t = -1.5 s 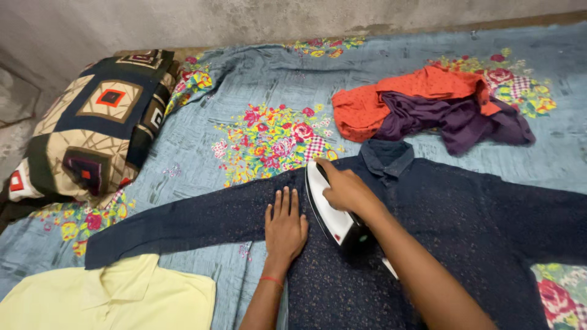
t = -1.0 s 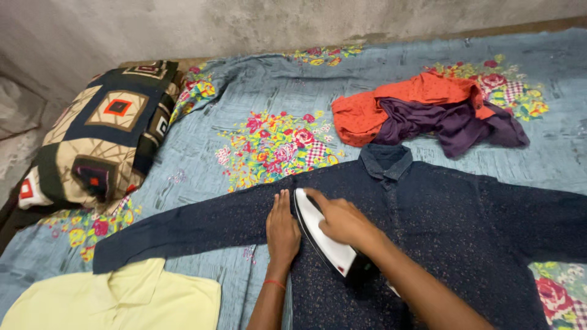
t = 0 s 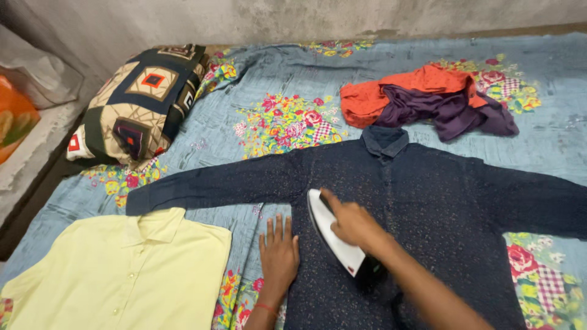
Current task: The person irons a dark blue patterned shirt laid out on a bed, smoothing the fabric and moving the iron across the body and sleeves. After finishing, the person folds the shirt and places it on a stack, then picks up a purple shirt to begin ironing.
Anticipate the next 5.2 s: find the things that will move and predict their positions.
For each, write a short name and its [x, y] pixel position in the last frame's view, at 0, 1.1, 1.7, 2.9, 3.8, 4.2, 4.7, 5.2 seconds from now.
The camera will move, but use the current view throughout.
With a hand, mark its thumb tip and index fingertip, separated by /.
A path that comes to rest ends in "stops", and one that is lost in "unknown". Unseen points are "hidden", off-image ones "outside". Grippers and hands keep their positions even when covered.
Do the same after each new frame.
white and black electric iron: [341, 237] [336, 277] [337, 325] outside [436, 290] [435, 269] [459, 283] [480, 262]
left hand: [296, 237]/[287, 217] [305, 294]/[288, 267] [290, 325]/[276, 297] outside [398, 249]/[395, 227] [398, 262]/[397, 229] [415, 270]/[408, 238] [411, 252]/[410, 221]
right hand: [339, 224]/[325, 187] [332, 264]/[309, 228] [334, 314]/[304, 270] outside [433, 274]/[433, 231] [435, 257]/[433, 216] [461, 272]/[461, 227] [483, 252]/[488, 208]

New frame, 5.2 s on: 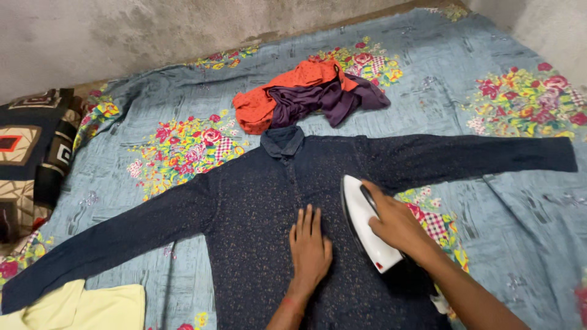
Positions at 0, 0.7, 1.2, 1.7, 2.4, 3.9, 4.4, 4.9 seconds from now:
white and black electric iron: [373, 227] [332, 185] [357, 180] [384, 181] [339, 226] [405, 257] [398, 273] [370, 302]
left hand: [323, 238]/[315, 210] [309, 176]/[302, 158] [331, 183]/[321, 162] [329, 186]/[319, 166] [316, 236]/[309, 212] [362, 249]/[349, 221] [355, 274]/[344, 243] [327, 280]/[316, 252]
right hand: [374, 219]/[367, 179] [330, 174]/[322, 144] [358, 169]/[349, 139] [378, 168]/[375, 136] [338, 213]/[324, 178] [408, 245]/[391, 206] [398, 259]/[379, 220] [371, 290]/[353, 245]

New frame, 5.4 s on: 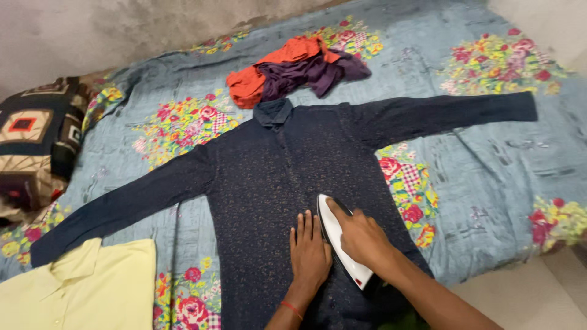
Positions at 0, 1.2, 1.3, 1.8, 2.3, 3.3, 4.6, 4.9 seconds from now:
white and black electric iron: [349, 244] [418, 259] [416, 257] [363, 307] [385, 299] [387, 272] [277, 308] [267, 300]
left hand: [324, 242]/[314, 217] [361, 255]/[345, 225] [362, 255]/[346, 226] [316, 272]/[307, 247] [341, 282]/[333, 245] [328, 269]/[318, 239] [250, 290]/[235, 268] [232, 295]/[219, 274]
right hand: [349, 234]/[332, 198] [425, 252]/[412, 208] [420, 245]/[412, 202] [363, 297]/[345, 249] [388, 287]/[369, 239] [385, 269]/[370, 223] [275, 305]/[253, 263] [262, 294]/[246, 253]

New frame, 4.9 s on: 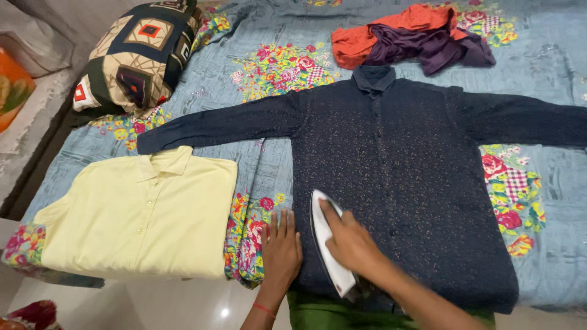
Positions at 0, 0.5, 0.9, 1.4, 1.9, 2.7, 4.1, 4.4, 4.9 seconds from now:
white and black electric iron: [337, 246] [308, 247] [381, 217] [357, 213] [340, 202] [305, 188] [329, 133] [317, 120] [303, 122]
left hand: [298, 232]/[290, 211] [271, 226]/[263, 210] [345, 204]/[336, 181] [325, 206]/[312, 183] [304, 204]/[294, 185] [282, 216]/[271, 195] [312, 151]/[310, 135] [290, 112]/[288, 100] [279, 118]/[269, 100]
right hand: [333, 239]/[325, 198] [306, 241]/[298, 201] [376, 207]/[379, 167] [355, 204]/[353, 164] [336, 197]/[331, 159] [296, 179]/[293, 145] [324, 123]/[326, 91] [311, 110]/[310, 81] [298, 112]/[294, 87]

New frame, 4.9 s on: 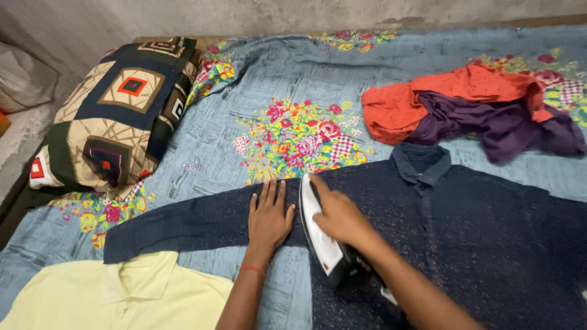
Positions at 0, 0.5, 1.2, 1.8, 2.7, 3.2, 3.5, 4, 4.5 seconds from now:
white and black electric iron: [327, 229] [304, 209] [279, 207] [256, 211] [207, 236] [174, 233] [193, 229] [231, 221] [302, 224]
left hand: [294, 206]/[281, 181] [270, 204]/[263, 180] [251, 213]/[243, 188] [226, 217]/[212, 193] [152, 229]/[134, 211] [143, 230]/[131, 215] [151, 233]/[149, 216] [202, 220]/[192, 197] [223, 221]/[205, 201]
right hand: [321, 216]/[316, 175] [294, 193]/[292, 154] [269, 191]/[266, 154] [243, 197]/[239, 162] [192, 221]/[187, 182] [164, 221]/[137, 191] [186, 219]/[154, 192] [221, 209]/[199, 177] [300, 209]/[280, 173]

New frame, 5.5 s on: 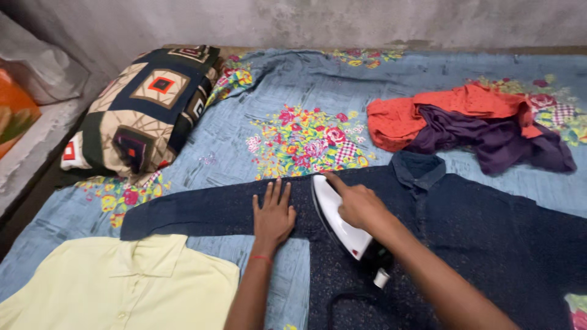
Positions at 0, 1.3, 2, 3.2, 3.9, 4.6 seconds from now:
white and black electric iron: [346, 220] [387, 230] [476, 258] outside outside outside
left hand: [292, 208]/[287, 184] [336, 219]/[330, 193] [437, 228]/[449, 201] [522, 252]/[514, 217] outside outside
right hand: [348, 207]/[330, 171] [386, 218]/[385, 178] [482, 242]/[476, 198] outside outside outside

